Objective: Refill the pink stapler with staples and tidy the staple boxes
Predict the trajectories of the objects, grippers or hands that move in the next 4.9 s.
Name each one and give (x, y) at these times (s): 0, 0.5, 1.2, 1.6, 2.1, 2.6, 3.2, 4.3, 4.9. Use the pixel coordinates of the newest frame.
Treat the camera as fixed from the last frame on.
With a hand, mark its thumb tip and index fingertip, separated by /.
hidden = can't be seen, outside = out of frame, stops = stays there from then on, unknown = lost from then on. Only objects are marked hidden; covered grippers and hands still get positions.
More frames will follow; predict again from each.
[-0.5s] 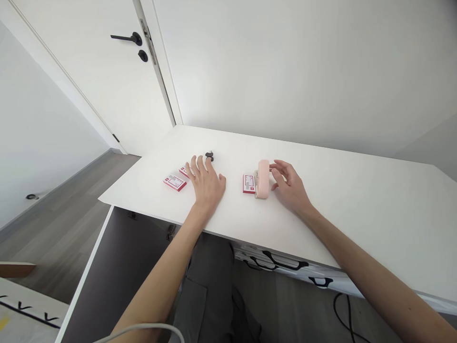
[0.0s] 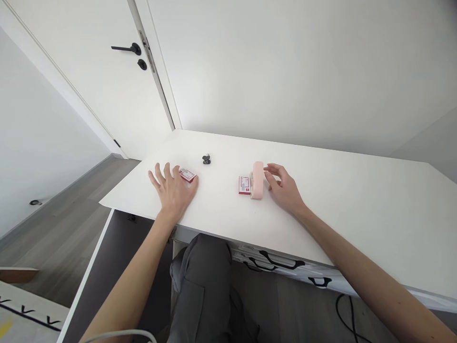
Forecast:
red and white staple box: (187, 175) (190, 177) (243, 180) (242, 177) (239, 179) (243, 179) stops
black binder clips: (206, 159) (206, 159) (206, 159) (206, 159) (206, 159) (206, 159) (205, 158) (242, 169) (244, 171)
left hand: (196, 177)/(184, 168) (197, 182)/(189, 169) (246, 191)/(242, 164) (259, 192)/(250, 152) (231, 166)/(226, 163) (245, 175)/(238, 166) (218, 167)/(212, 154) (233, 160)/(241, 158) (222, 157)/(229, 158)

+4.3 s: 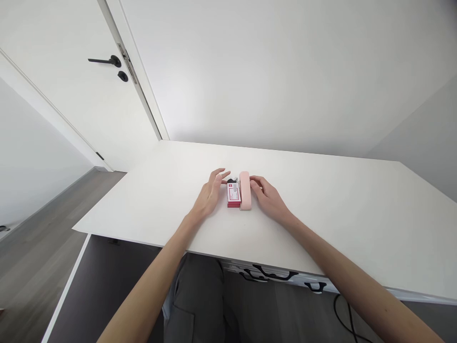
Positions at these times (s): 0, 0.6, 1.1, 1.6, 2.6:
pink stapler: (245, 191) (245, 191) (245, 191) (245, 191) (272, 195)
red and white staple box: (233, 192) (233, 192) (233, 192) (233, 192) (260, 196)
red and white staple box: (233, 205) (233, 205) (233, 205) (233, 205) (258, 213)
black binder clips: (231, 181) (233, 183) (233, 183) (233, 183) (254, 185)
left hand: (219, 174)/(229, 171) (208, 172)/(216, 171) (185, 189)/(186, 182) (167, 188)/(173, 184) (175, 190)/(175, 185)
right hand: (252, 181)/(247, 179) (253, 181)/(248, 179) (255, 187)/(252, 180) (188, 201)/(199, 187) (222, 189)/(237, 177)

